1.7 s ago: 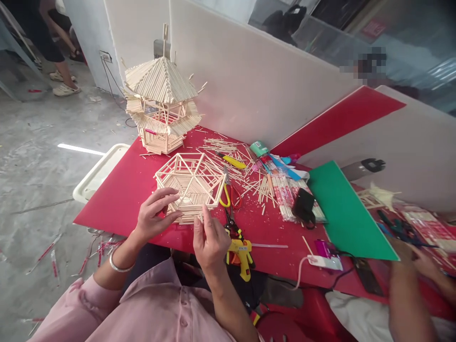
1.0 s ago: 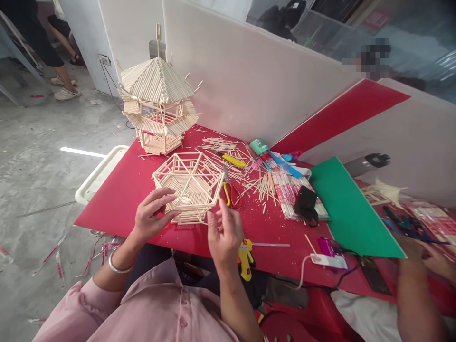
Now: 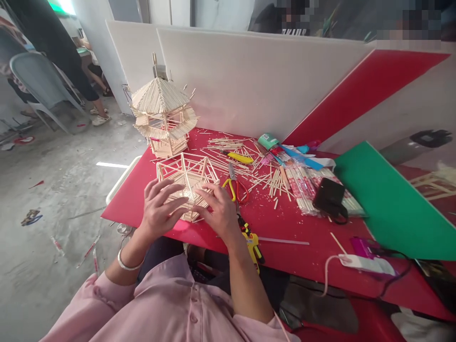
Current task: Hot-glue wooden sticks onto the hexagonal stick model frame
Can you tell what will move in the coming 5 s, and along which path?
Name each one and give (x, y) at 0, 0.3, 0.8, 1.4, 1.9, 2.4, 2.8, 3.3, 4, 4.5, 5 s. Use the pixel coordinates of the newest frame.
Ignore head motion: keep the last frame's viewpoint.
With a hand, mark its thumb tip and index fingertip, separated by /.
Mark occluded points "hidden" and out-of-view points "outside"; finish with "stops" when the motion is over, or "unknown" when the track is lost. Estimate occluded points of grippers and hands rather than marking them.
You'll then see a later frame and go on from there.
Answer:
yellow hot glue gun: (251, 245) (251, 245) (251, 245) (251, 245) (251, 245) (251, 245) (251, 245) (243, 243) (265, 241) (226, 251) (206, 225)
short wooden stick: hidden hidden hidden hidden hidden hidden (203, 218) (203, 218) (212, 225) (131, 203) (150, 166)
left hand: (184, 205)/(186, 200) (187, 200)/(195, 200) (186, 198)/(195, 201) (186, 198)/(195, 202) (180, 201)/(175, 183) (165, 198)/(161, 186) (161, 204)/(155, 189) (171, 223)/(173, 222) (206, 227)/(207, 228) (134, 201)/(141, 204) (152, 167)/(153, 173)
right hand: (192, 207)/(194, 189) (193, 206)/(192, 190) (193, 204)/(191, 193) (193, 204)/(191, 193) (192, 207)/(194, 188) (191, 207)/(191, 190) (247, 222)/(244, 212) (253, 260)/(255, 247) (260, 252)/(264, 252) (214, 241)/(214, 240) (202, 229)/(197, 212)

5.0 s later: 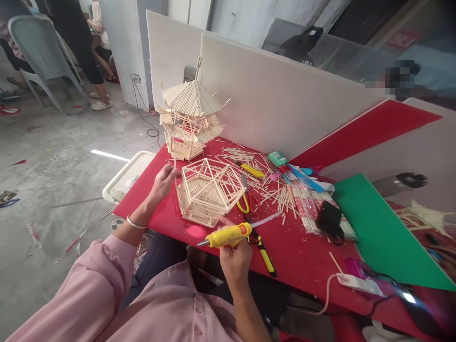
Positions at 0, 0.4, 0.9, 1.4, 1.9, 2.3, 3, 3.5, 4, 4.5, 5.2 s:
yellow hot glue gun: (231, 235) (252, 241) (258, 246) (256, 238) (260, 240) (260, 239) (260, 237) (261, 233) (261, 232) (268, 240) (259, 236)
short wooden stick: (175, 166) (174, 193) hidden hidden hidden hidden hidden hidden hidden hidden hidden
left hand: (179, 168)/(175, 174) (175, 196)/(174, 199) (214, 197)/(211, 207) (206, 197)/(206, 205) (205, 200)/(208, 203) (203, 200)/(205, 204) (202, 198)/(204, 203) (203, 199)/(205, 204) (202, 197)/(204, 202) (212, 192)/(211, 196) (212, 191)/(212, 194)
right hand: (223, 238)/(219, 220) (247, 241)/(249, 249) (237, 255)/(251, 255) (237, 244)/(250, 250) (239, 246)/(253, 253) (239, 246)/(252, 254) (241, 246)/(252, 252) (241, 236)/(256, 250) (245, 238)/(258, 250) (255, 244)/(263, 253) (251, 243)/(261, 249)

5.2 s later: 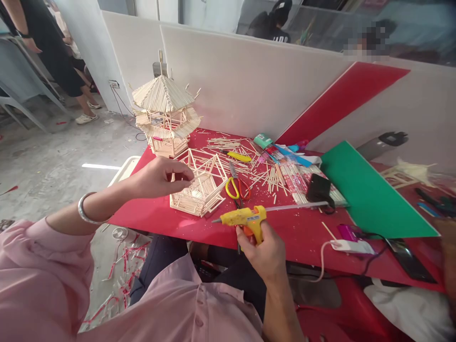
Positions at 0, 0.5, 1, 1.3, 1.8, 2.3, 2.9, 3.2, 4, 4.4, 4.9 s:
yellow hot glue gun: (244, 219) (262, 245) (273, 236) (277, 237) (281, 233) (287, 228) stops
black and yellow snips: hidden (244, 218) (244, 218) (244, 218) (244, 218) (244, 218) (240, 217) (234, 220) (225, 206) hidden hidden
long wooden stick: hidden hidden hidden (274, 160) (276, 188) (244, 191) (213, 187) (204, 189) (201, 219) (183, 193) (186, 194)
left hand: (188, 183)/(189, 186) (236, 220)/(233, 225) (256, 185)/(252, 187) (266, 170)/(264, 171) (262, 206)/(258, 212) (229, 211)/(223, 219) (200, 210)/(200, 210) (202, 210)/(200, 214) (183, 215)/(194, 216) (161, 188)/(163, 187) (165, 188)/(169, 187)
right hand: (238, 227)/(249, 231) (269, 255)/(272, 252) (282, 244)/(281, 241) (289, 245)/(284, 239) (296, 238)/(283, 227) (281, 224)/(280, 212) (235, 230)/(247, 222) (233, 239)/(244, 221) (213, 224)/(208, 217) (206, 200)/(205, 198) (205, 199)/(204, 197)

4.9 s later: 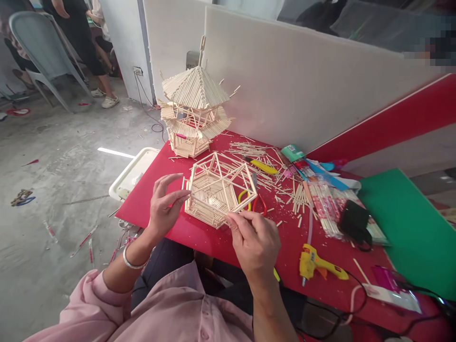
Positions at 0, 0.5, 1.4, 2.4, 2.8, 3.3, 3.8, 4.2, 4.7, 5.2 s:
black and yellow snips: hidden hidden hidden hidden hidden hidden hidden (254, 244) (253, 242) (291, 266)
long wooden stick: (209, 205) (232, 225) (210, 206) (212, 205) (211, 206) (227, 214) (241, 233) (256, 244) (253, 239) (266, 234)
left hand: (186, 194)/(191, 193) (198, 222)/(206, 223) (187, 192)/(196, 191) (187, 192)/(196, 195) (188, 191)/(197, 196) (220, 211)/(224, 209) (227, 227)/(239, 231) (247, 249)/(242, 252) (252, 244)/(242, 244) (268, 239)/(255, 238)
right hand: (230, 215)/(229, 212) (247, 230)/(266, 223) (234, 218)/(227, 212) (234, 219)/(230, 215) (234, 219)/(232, 216) (233, 217)/(230, 217) (253, 239)/(250, 233) (246, 273)/(263, 248) (244, 267)/(264, 244) (280, 300)/(260, 270)

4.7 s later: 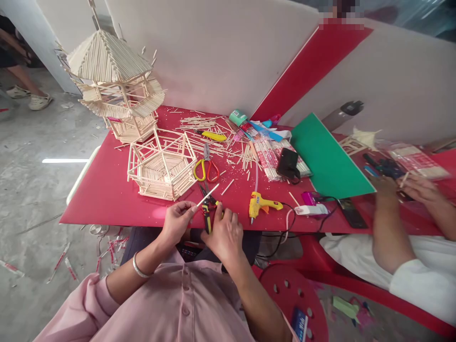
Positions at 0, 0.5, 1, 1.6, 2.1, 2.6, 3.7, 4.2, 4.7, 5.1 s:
black and yellow snips: (209, 204) (232, 211) (223, 213) (222, 213) (229, 204) (209, 192) (219, 194) stops
scissors with yellow and red handles: (206, 166) (206, 166) (206, 166) (206, 166) (206, 166) (206, 166) (206, 166) (206, 162) (208, 162) (229, 153)
long wooden stick: (202, 200) (210, 192) (221, 192) (221, 194) (210, 196) (207, 197) (202, 202) (201, 203) (196, 202) (196, 203)
left hand: (200, 205)/(196, 208) (209, 195)/(204, 199) (215, 195)/(213, 200) (214, 196)/(217, 201) (214, 194)/(214, 197) (207, 198)/(208, 203) (207, 202)/(205, 204) (206, 202)/(204, 203) (200, 202)/(200, 201) (199, 203)/(199, 202)
right hand: (207, 227)/(220, 203) (228, 240)/(214, 224) (223, 236)/(224, 204) (221, 235)/(218, 210) (224, 220)/(222, 203) (207, 204)/(218, 187) (219, 202)/(215, 200) (204, 171)/(207, 164) (206, 169)/(216, 159) (221, 150)/(229, 141)

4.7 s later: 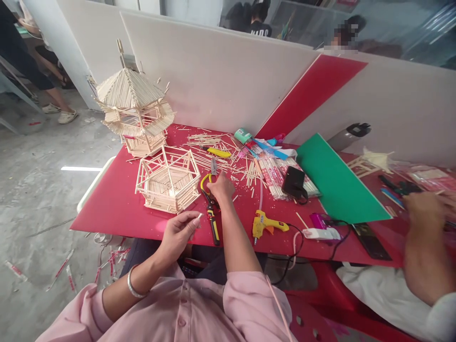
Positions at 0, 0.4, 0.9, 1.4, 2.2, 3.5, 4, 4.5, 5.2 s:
scissors with yellow and red handles: (212, 177) (232, 170) (228, 215) (207, 235) (206, 241) (210, 177) stops
long wooden stick: (198, 218) (198, 218) (200, 213) (195, 217) (198, 218) (166, 197) (157, 193) stops
left hand: (201, 218)/(202, 217) (200, 219)/(200, 217) (204, 216)/(204, 214) (200, 216)/(201, 215) (201, 220)/(201, 217) (151, 196)/(159, 198) (151, 189)/(152, 189) (150, 188)/(149, 189) (149, 188)/(149, 189)
right hand: (210, 184)/(220, 175) (225, 166)/(234, 159) (217, 213)/(227, 195) (201, 236)/(206, 213) (199, 237)/(201, 223) (181, 202)/(181, 194) (166, 196)/(166, 194) (167, 196)/(168, 192) (169, 196)/(171, 193)

